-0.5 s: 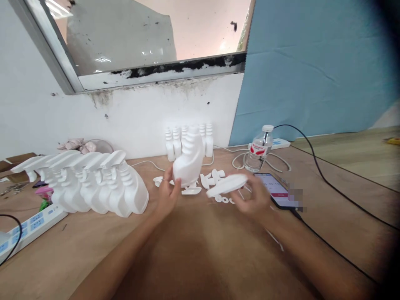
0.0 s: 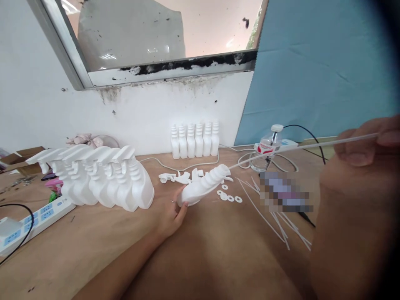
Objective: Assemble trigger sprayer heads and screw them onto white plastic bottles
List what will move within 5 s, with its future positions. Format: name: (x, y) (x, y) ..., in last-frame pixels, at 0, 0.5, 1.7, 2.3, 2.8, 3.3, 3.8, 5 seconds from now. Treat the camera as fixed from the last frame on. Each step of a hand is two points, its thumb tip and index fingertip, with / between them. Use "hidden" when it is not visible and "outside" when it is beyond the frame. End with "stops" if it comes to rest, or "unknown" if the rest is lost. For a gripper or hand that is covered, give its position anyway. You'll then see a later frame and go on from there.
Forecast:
white plastic bottle: (201, 187) (202, 187) (198, 194) (197, 193) (197, 195) (197, 196) (196, 195) (194, 197)
white trigger sprayer head with tube: (267, 157) (332, 104) (205, 155) (204, 154) (199, 158) stops
left hand: (185, 203)/(184, 187) (186, 205)/(185, 188) (190, 210)/(186, 194) (190, 210)/(186, 194) (188, 187)/(182, 167) (188, 152)/(201, 153) (201, 157)/(192, 156) (199, 158)/(190, 158)

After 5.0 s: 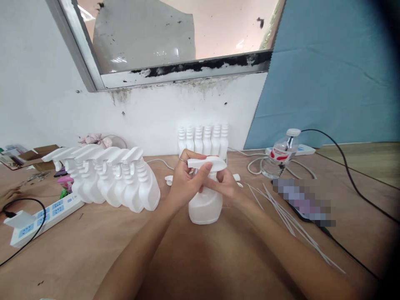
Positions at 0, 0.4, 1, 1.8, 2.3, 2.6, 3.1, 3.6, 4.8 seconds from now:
white plastic bottle: (206, 204) (206, 205) (208, 209) (202, 210) (170, 194) (156, 193) stops
white trigger sprayer head with tube: (208, 164) (208, 165) (210, 168) (204, 170) (159, 157) (151, 158) (145, 160) stops
white trigger sprayer head: hidden hidden hidden hidden (198, 192) (198, 192) (198, 192) (198, 192) (207, 199)
left hand: (211, 163)/(201, 162) (211, 164)/(201, 163) (202, 161)/(202, 158) (204, 175)/(199, 165) (165, 158)/(158, 160) (157, 158)/(152, 158) (159, 156)/(156, 146) (197, 200)/(193, 191) (201, 199)/(202, 198)
right hand: (205, 177)/(200, 166) (210, 177)/(199, 168) (206, 185)/(196, 175) (193, 184)/(190, 172) (170, 213)/(182, 182) (171, 222)/(167, 199) (172, 226)/(165, 201) (172, 227)/(164, 213) (229, 201)/(225, 202)

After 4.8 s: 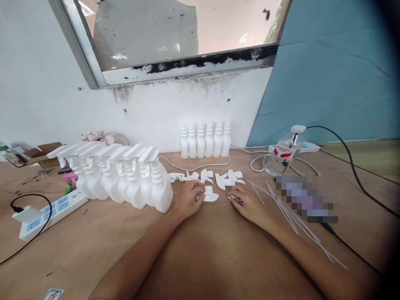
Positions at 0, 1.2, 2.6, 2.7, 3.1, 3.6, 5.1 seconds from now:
white trigger sprayer head: (210, 196) (215, 207) (218, 208) (219, 208) (219, 208) (218, 210) (216, 206)
small white ring gasket: (232, 197) (215, 204) hidden hidden hidden hidden hidden
left hand: (204, 195)/(204, 194) (212, 211)/(216, 202) (214, 214)/(222, 205) (214, 214)/(222, 207) (215, 215)/(224, 203) (214, 214)/(221, 205) (213, 212)/(218, 204)
right hand: (231, 197)/(227, 199) (225, 207)/(217, 201) (221, 211)/(215, 204) (221, 211)/(215, 204) (221, 210)/(214, 203) (222, 211)/(214, 203) (222, 211)/(216, 194)

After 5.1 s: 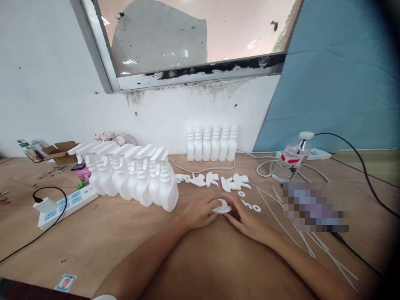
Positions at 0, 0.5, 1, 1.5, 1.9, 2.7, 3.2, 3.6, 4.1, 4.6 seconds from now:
thin white dip tube: hidden hidden (281, 223) (285, 216) (289, 210) (257, 186) (271, 208) (262, 204) (265, 209) (258, 201)
left hand: (218, 213)/(224, 206) (217, 212)/(221, 199) (216, 211)/(219, 197) (216, 211)/(219, 197) (217, 211)/(219, 197) (217, 212)/(221, 199) (221, 216)/(225, 201) (221, 216)/(226, 202) stops
right hand: (227, 212)/(222, 196) (235, 204)/(230, 190) (261, 190)/(260, 190) unknown

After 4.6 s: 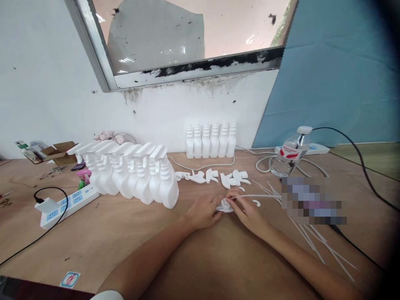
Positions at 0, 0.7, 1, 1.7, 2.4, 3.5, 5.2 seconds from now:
white plastic bottle: (189, 142) (189, 142) (189, 142) (189, 142) (189, 142) (189, 142) (230, 175)
white trigger sprayer head: (225, 206) (225, 207) (226, 208) (226, 207) (226, 208) (223, 205) (399, 119)
thin white dip tube: (258, 196) (259, 199) (259, 199) (257, 191) (257, 191) (223, 175) (328, 143)
left hand: (223, 213)/(228, 199) (223, 214)/(227, 201) (222, 214)/(228, 201) (223, 214)/(228, 201) (223, 214)/(228, 199) (222, 211)/(221, 197) (216, 192)/(212, 179)
right hand: (230, 200)/(227, 202) (232, 201)/(228, 203) (231, 202)/(227, 204) (229, 201)/(227, 203) (227, 200)/(228, 206) (236, 198)/(231, 190) (320, 151)/(291, 129)

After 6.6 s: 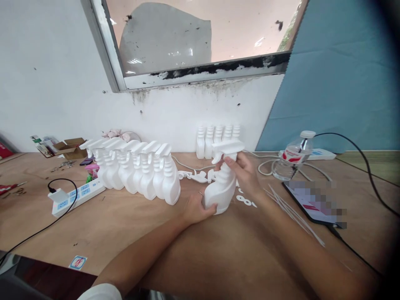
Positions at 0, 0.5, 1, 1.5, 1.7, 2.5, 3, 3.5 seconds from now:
white plastic bottle: (220, 189) (215, 195) (211, 196) (214, 194) (214, 194) (214, 198) (214, 201) (213, 202)
white trigger sprayer head: (226, 150) (218, 155) (214, 157) (215, 157) (216, 157) (217, 162) (218, 165) (218, 166)
left hand: (216, 206)/(211, 189) (213, 161)/(204, 147) (220, 153)/(221, 151) (221, 154)/(220, 153) (221, 155)/(220, 155) (222, 161)/(219, 160) (223, 163)/(220, 162) (219, 169)/(224, 162)
right hand: (226, 158)/(224, 158) (218, 166)/(217, 161) (208, 173)/(208, 164) (218, 169)/(212, 165) (214, 170)/(211, 164) (212, 173)/(209, 173) (211, 176)/(210, 176) (218, 176)/(213, 175)

